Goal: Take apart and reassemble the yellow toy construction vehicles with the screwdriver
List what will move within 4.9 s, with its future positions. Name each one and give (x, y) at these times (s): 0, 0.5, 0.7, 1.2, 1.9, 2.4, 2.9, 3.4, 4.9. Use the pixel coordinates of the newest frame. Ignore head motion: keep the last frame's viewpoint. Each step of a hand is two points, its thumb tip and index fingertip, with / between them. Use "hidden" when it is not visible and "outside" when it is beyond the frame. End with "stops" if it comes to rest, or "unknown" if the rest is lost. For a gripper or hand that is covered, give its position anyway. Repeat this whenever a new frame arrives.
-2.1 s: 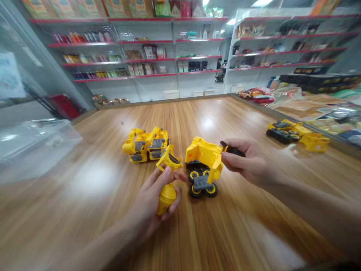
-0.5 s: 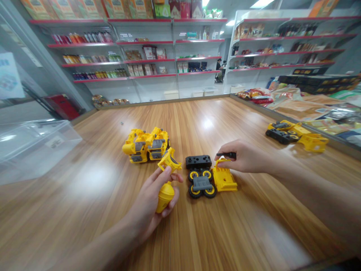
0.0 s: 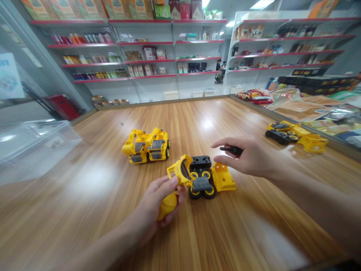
black screwdriver: (232, 151) (229, 159) (231, 151) (231, 152) (230, 152) (226, 157) (221, 169) (217, 183) (200, 201)
yellow mixer drum: (168, 204) (172, 194) (170, 176) (181, 176) (195, 167) stops
yellow cab shell: (180, 170) (199, 164) (203, 154) (204, 154) (203, 154) (199, 160) (189, 183) (178, 193) (184, 206)
gray cab seat insert: (185, 169) (206, 165) (208, 155) (208, 156) (208, 156) (205, 161) (188, 181) (176, 189) (181, 206)
left hand: (178, 177)/(181, 197) (175, 176)/(186, 178) (174, 185)/(174, 164) (189, 184)/(176, 172) (188, 183)/(184, 175) (188, 185)/(184, 168) (180, 189)/(191, 174) (187, 190)/(186, 180) (194, 209)/(195, 195)
right hand: (216, 159)/(213, 149) (212, 162)/(208, 157) (214, 153)/(213, 149) (214, 153)/(214, 151) (214, 153)/(213, 151) (211, 160)/(209, 161) (209, 169)/(209, 181) (204, 191)/(205, 193) (207, 210)/(220, 221)

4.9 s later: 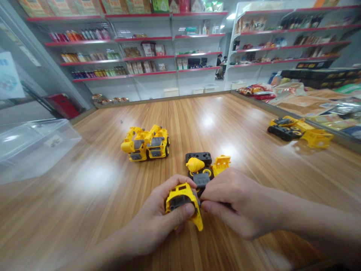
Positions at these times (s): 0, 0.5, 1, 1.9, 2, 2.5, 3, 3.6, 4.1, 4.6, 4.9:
black screwdriver: (201, 199) (202, 197) (200, 198) (214, 195) (214, 194) (214, 195) (215, 193) (216, 193) (214, 194) (219, 167) (219, 168)
yellow cab shell: (184, 204) (183, 205) (181, 206) (183, 204) (183, 204) (183, 204) (184, 205) (182, 204) (182, 206) (175, 192) (176, 192)
gray cab seat insert: (180, 203) (180, 200) (179, 198) (182, 196) (182, 196) (181, 197) (182, 197) (180, 196) (180, 198) (174, 188) (175, 188)
left hand: (194, 207)/(195, 192) (192, 203)/(194, 188) (192, 200)/(192, 194) (193, 199)/(191, 196) (193, 198)/(191, 195) (194, 197)/(192, 195) (195, 199)/(192, 196) (194, 197)/(192, 196) (195, 201)/(192, 196) (185, 186)/(184, 183) (187, 187)/(185, 185)
right hand: (208, 207)/(221, 218) (209, 207)/(219, 216) (208, 206)/(216, 214) (210, 202)/(207, 202) (208, 202)/(211, 206) (209, 201)/(215, 210) (209, 201)/(215, 210) (210, 201)/(210, 205) (206, 203)/(203, 204) (212, 171)/(210, 172) (211, 170)/(211, 172)

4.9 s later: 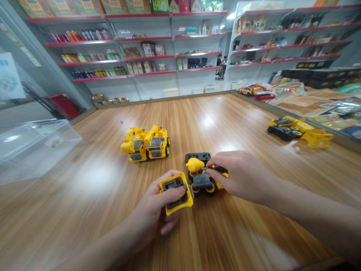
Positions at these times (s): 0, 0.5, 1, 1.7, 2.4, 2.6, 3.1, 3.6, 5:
black screwdriver: (219, 169) (218, 168) (211, 196) (219, 172) (216, 185) (221, 184) (215, 185) (225, 177) (229, 163)
yellow cab shell: (176, 193) (178, 193) (180, 201) (176, 193) (187, 194) (191, 194) (188, 192) (181, 182) (178, 178)
gray cab seat insert: (175, 188) (176, 188) (179, 194) (176, 189) (185, 195) (189, 194) (196, 189) (196, 178) (202, 159)
small gray grille piece: hidden hidden (196, 197) (205, 171) hidden hidden hidden hidden hidden
left hand: (186, 188)/(185, 186) (187, 186)/(186, 185) (191, 195)/(191, 191) (185, 188)/(184, 188) (175, 196)/(192, 183) (181, 193)/(199, 183) (190, 191)/(192, 190) (180, 179)/(189, 187) (174, 185)/(182, 183)
right hand: (210, 170)/(211, 172) (210, 170)/(207, 169) (202, 212)/(197, 197) (212, 173)/(214, 174) (209, 189)/(204, 189) (211, 190)/(207, 193) (205, 193)/(198, 184) (209, 183)/(208, 174) (211, 167)/(209, 157)

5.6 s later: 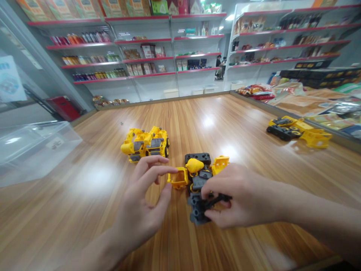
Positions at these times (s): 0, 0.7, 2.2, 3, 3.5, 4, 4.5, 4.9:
black screwdriver: (219, 198) (215, 214) (220, 219) (242, 145) (235, 143) (230, 143) (226, 142) (224, 140)
gray cab seat insert: (198, 209) (199, 222) (201, 202) stops
left hand: (170, 185)/(177, 174) (193, 231)/(202, 225) (184, 203)/(189, 202) (166, 183)/(167, 184) (159, 191)/(158, 195) (177, 190)/(172, 170) (184, 194)/(176, 165) (196, 208)/(184, 162)
right hand: (212, 210)/(206, 203) (216, 240)/(212, 222) (226, 220)/(219, 223) (229, 141)/(224, 142) (227, 142)/(224, 147) (223, 144)/(220, 145) (219, 144)/(216, 146) (217, 140)/(216, 150)

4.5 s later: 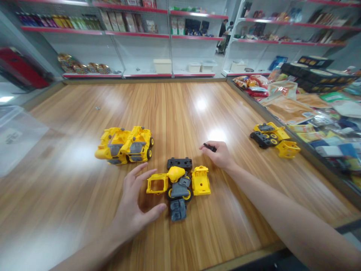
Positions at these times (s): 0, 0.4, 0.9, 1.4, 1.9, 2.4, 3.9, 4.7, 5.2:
black screwdriver: (210, 147) (208, 144) (215, 161) (214, 169) (208, 164) (207, 169) (202, 164) (246, 175) (295, 178)
yellow truck bed piece: (201, 181) (201, 181) (201, 181) (206, 190) (202, 179) (201, 178) (203, 176) (248, 188) (292, 189)
yellow mixer drum: (175, 174) (175, 174) (175, 174) (175, 174) (175, 174) (175, 174) (181, 174) (230, 186) (280, 183)
yellow cab shell: (157, 184) (157, 184) (160, 181) (160, 183) (161, 183) (161, 183) (166, 188) (215, 195) (264, 187)
gray cab seat insert: (178, 209) (178, 209) (178, 209) (178, 209) (178, 209) (178, 209) (181, 215) (231, 225) (282, 217)
toy wheels with gray plate: (179, 191) (179, 191) (179, 191) (179, 191) (179, 191) (179, 191) (185, 194) (231, 206) (275, 201)
black chassis block: (179, 163) (179, 163) (179, 163) (179, 163) (179, 163) (179, 163) (181, 162) (222, 171) (265, 169)
small gray grille piece: (184, 182) (184, 182) (184, 182) (184, 182) (184, 182) (184, 182) (193, 184) (240, 199) (290, 199)
left hand: (163, 200)/(157, 172) (172, 213)/(164, 171) (175, 227)/(174, 175) (175, 218)/(174, 175) (175, 220)/(173, 173) (175, 225)/(171, 171) (177, 214)/(177, 169) (227, 219)/(227, 181) (279, 213)/(277, 177)
right hand: (203, 148)/(200, 149) (201, 145)/(200, 152) (205, 179)/(199, 161) (209, 176)/(212, 177) (202, 171)/(200, 164) (203, 189)/(191, 155) (192, 173)/(186, 161) (238, 185)/(229, 170) (283, 183)/(274, 170)

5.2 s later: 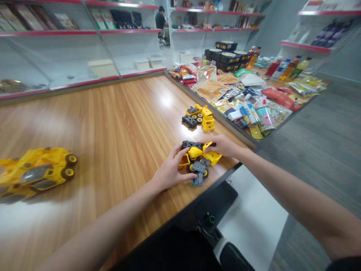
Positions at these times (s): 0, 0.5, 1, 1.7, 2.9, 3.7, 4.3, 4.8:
black screwdriver: (212, 145) (234, 136) (248, 137) (281, 147) (116, 182) (121, 171) (124, 168) (121, 175)
yellow truck bed piece: (212, 154) (233, 146) (242, 146) (236, 141) stops
yellow mixer drum: (195, 153) (219, 142) (228, 142) (231, 140) hidden hidden hidden hidden
yellow cab shell: (184, 161) (208, 149) (215, 148) (218, 146) (210, 148) stops
gray cab seat insert: (197, 178) (220, 165) (225, 164) (225, 162) hidden hidden hidden hidden
toy wheels with gray plate: (199, 168) (221, 157) (228, 156) stops
black chassis block: (192, 145) (214, 137) (222, 136) (224, 133) stops
small gray grille piece: (205, 162) (228, 152) (236, 152) (241, 153) hidden hidden hidden hidden
yellow toy crane truck: (52, 170) (52, 170) (52, 170) (52, 170) (58, 164) (105, 159) (113, 157) (105, 169)
left hand: (196, 177)/(192, 149) (218, 164)/(216, 139) (224, 162)/(224, 139) (226, 156)/(227, 136) (42, 182)/(9, 167) (78, 184)/(79, 177) (85, 182)/(84, 169) (67, 185)/(80, 177)
right hand: (204, 152)/(199, 144) (226, 143)/(222, 136) (240, 141)/(235, 134) (267, 146)/(263, 140) (107, 184)/(121, 185) (111, 175)/(113, 174) (112, 173)/(121, 176) (112, 179)/(118, 185)

